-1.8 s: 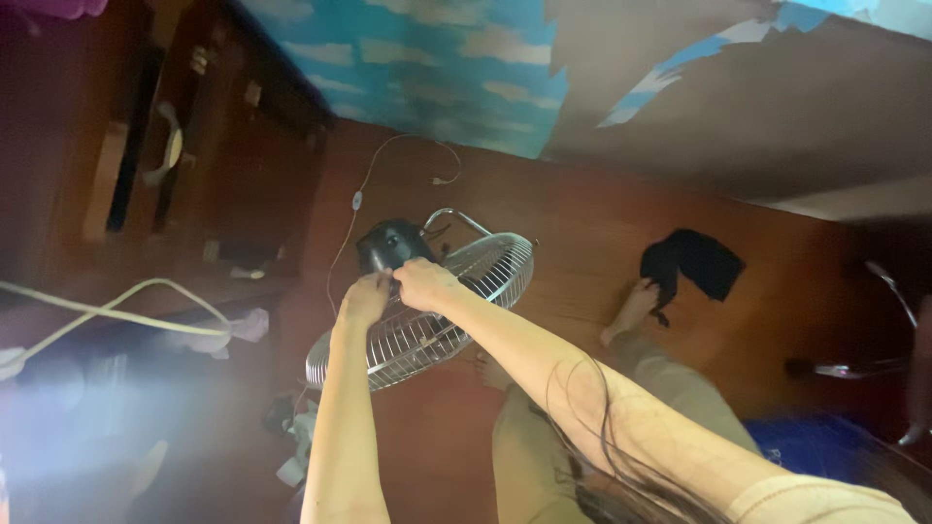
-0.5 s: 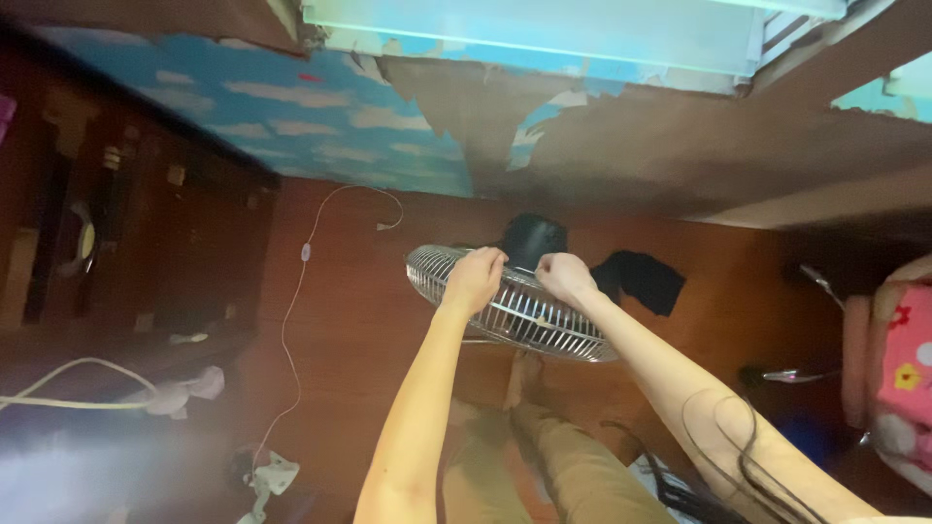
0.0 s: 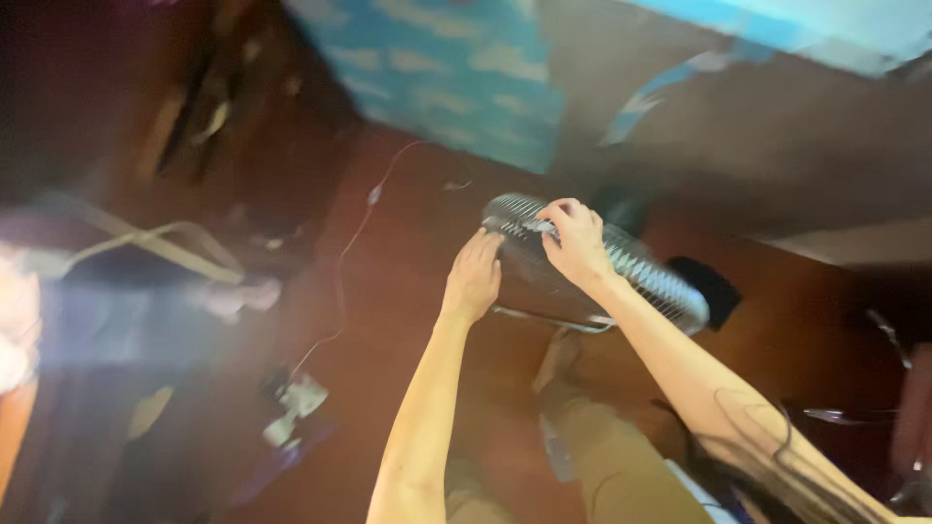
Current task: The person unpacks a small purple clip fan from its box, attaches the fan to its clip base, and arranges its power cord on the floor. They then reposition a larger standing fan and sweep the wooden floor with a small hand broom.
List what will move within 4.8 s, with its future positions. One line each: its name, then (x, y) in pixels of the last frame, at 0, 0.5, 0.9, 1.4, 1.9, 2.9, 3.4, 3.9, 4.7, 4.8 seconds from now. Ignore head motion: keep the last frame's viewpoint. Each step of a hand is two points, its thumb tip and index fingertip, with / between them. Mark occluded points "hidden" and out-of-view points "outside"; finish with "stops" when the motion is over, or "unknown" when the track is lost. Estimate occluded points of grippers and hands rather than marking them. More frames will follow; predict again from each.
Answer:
large metal standing fan: (597, 265) (562, 266) stops
purple and white clip fan: (288, 422) (288, 422) (288, 422) (288, 422) (288, 422) (288, 422) (298, 422) (295, 388) stops
left hand: (496, 265)/(498, 238) (294, 427)/(287, 405) (284, 487)/(277, 468) (312, 457)/(308, 436) (302, 477)/(295, 459) (256, 478)/(255, 465) (214, 498)/(218, 475) (304, 426)/(301, 415) (324, 395)/(313, 382) (324, 394)/(312, 381)
right hand: (546, 237)/(541, 221) (401, 384)/(380, 379) (428, 403)/(407, 392) (477, 421)/(461, 404) (484, 439)/(467, 423) (364, 415)/(349, 392) (362, 383)/(357, 370) (357, 406)/(359, 374) (345, 415)/(338, 388) (346, 415)/(341, 388)

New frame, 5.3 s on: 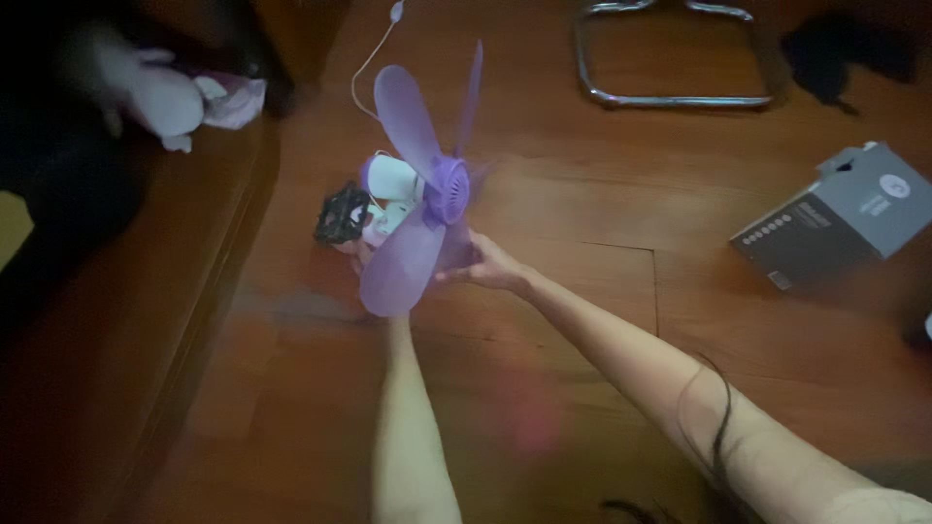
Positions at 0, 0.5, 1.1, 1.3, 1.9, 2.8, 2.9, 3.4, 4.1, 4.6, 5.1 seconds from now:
purple and white clip fan: (415, 186) (530, 167) (541, 163) (557, 156) (555, 156) (555, 160) (559, 157) (557, 154) (574, 154) (563, 158) (559, 156)
black plastic frame piece: (341, 215) (341, 215) (341, 215) (341, 215) (476, 226) (470, 217) (474, 218) (423, 236) (558, 289) (657, 257) (667, 261)
left hand: (404, 244)/(375, 221) (486, 236)/(448, 211) (484, 236)/(475, 224) (493, 240)/(485, 225) (502, 249)/(496, 257) (490, 222)/(441, 193) (496, 232)/(459, 204) (453, 240)/(395, 226) (511, 221)/(495, 203) (543, 221)/(529, 203) (481, 242)/(441, 204)
right hand: (439, 282)/(432, 230) (546, 263)/(531, 237) (596, 236)/(580, 222) (629, 221)/(605, 215) (537, 252)/(554, 201) (526, 225)/(524, 205) (526, 223)/(522, 204) (525, 248)/(523, 253) (546, 275)/(542, 262) (659, 255)/(684, 234) (551, 273)/(533, 227)

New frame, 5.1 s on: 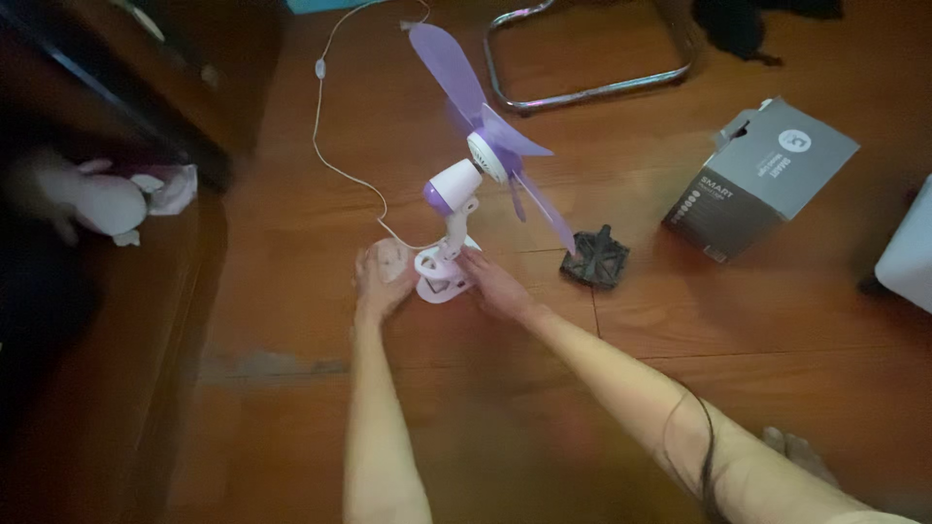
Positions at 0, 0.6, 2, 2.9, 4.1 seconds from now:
purple and white clip fan: (462, 180) (464, 180) (458, 189) (471, 198) (482, 194)
round pink container: (387, 262) (427, 328) (490, 307) (598, 241) (598, 241)
left hand: (414, 273)/(371, 244) (455, 344)/(419, 294) (471, 221)/(462, 211) (487, 239)/(478, 219) (481, 279)/(483, 268)
right hand: (484, 291)/(456, 251) (480, 272)/(456, 245) (480, 338)/(465, 293) (502, 288)/(496, 237) (474, 233)/(479, 189)

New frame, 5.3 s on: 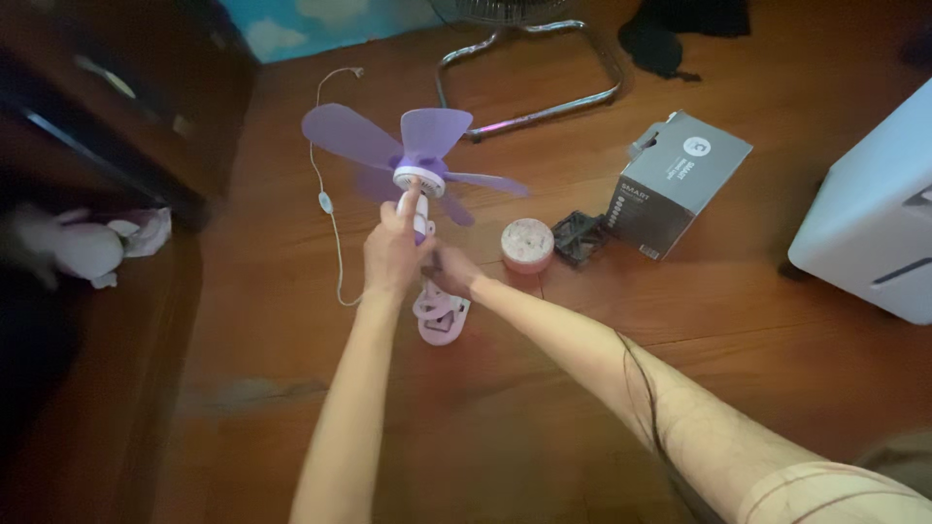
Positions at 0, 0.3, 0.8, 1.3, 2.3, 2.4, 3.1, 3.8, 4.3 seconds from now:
left hand: (432, 237)/(415, 178) (437, 251)/(413, 187) (420, 255)/(419, 188) (427, 220)/(418, 191) (404, 272)/(394, 261) (381, 287)/(363, 276) (392, 240)/(384, 233) (423, 214)/(434, 204) (398, 211)/(399, 205)
right hand: (417, 251)/(412, 248) (427, 267)/(420, 248) (424, 267)/(434, 208) (440, 242)/(429, 204) (422, 214)/(416, 213) (421, 214)/(415, 214) (424, 217)/(421, 213) (425, 242)/(426, 212) (429, 237)/(432, 215)

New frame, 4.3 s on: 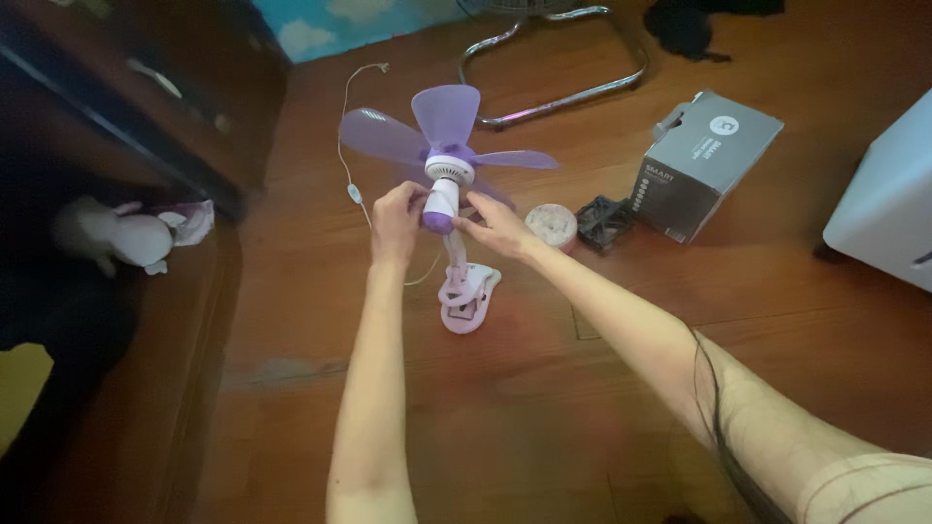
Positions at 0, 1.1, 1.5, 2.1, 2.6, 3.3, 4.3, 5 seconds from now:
purple and white clip fan: (443, 196) (446, 204) (446, 205) (443, 215) (463, 223) (433, 212) stops
left hand: (424, 197)/(425, 190) (461, 235)/(427, 191) (465, 236)/(428, 194) (455, 238)/(432, 197) (467, 246)/(450, 218) (447, 227)/(429, 209) (371, 204)/(366, 185) (400, 219)/(400, 217)
right hand: (454, 221)/(456, 201) (437, 185)/(433, 196) (442, 189)/(438, 199) (461, 324)/(436, 282) (454, 318)/(446, 275) (454, 305)/(443, 264) (456, 273)/(453, 212) (454, 248)/(451, 219)

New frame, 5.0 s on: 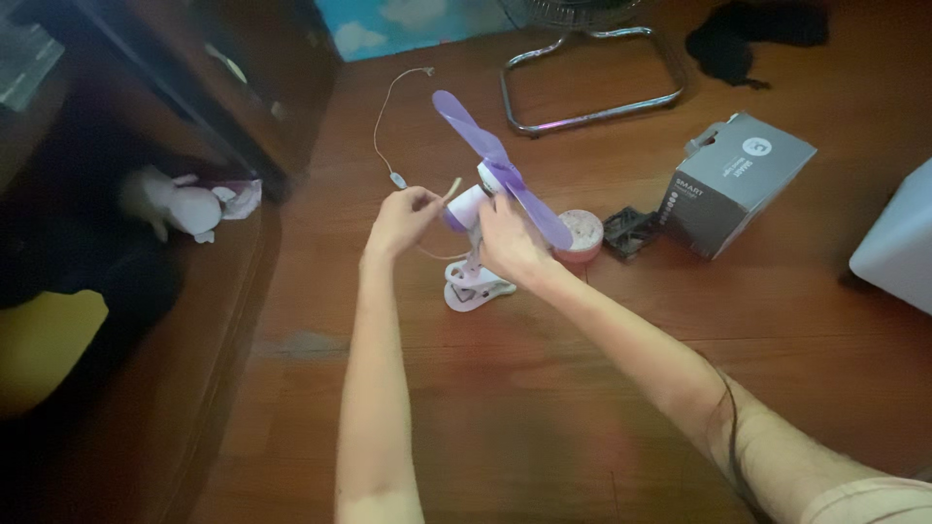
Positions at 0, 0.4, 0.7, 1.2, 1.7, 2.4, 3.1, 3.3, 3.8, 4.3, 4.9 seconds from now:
purple and white clip fan: (470, 204) (479, 205) (464, 206) (479, 197) (474, 207) (475, 213) (474, 210) (473, 212) (473, 207) (469, 201) (450, 198)
left hand: (438, 206)/(438, 206) (447, 233)/(439, 235) (442, 200)/(450, 202) (463, 211)/(464, 190) (457, 206)/(459, 197) (473, 245)/(469, 223) (487, 235)/(457, 221) (498, 227)/(466, 223) (493, 225)/(460, 220) (485, 224)/(467, 213) (460, 220)/(448, 205)
right hand: (485, 237)/(485, 210) (461, 222)/(452, 213) (462, 197)/(457, 197) (501, 219)/(482, 210) (499, 207)/(501, 202) (500, 217)/(481, 185) (494, 221)/(487, 194) (494, 226)/(479, 198) (501, 254)/(503, 237) (486, 245)/(495, 236) (482, 228)/(484, 236)

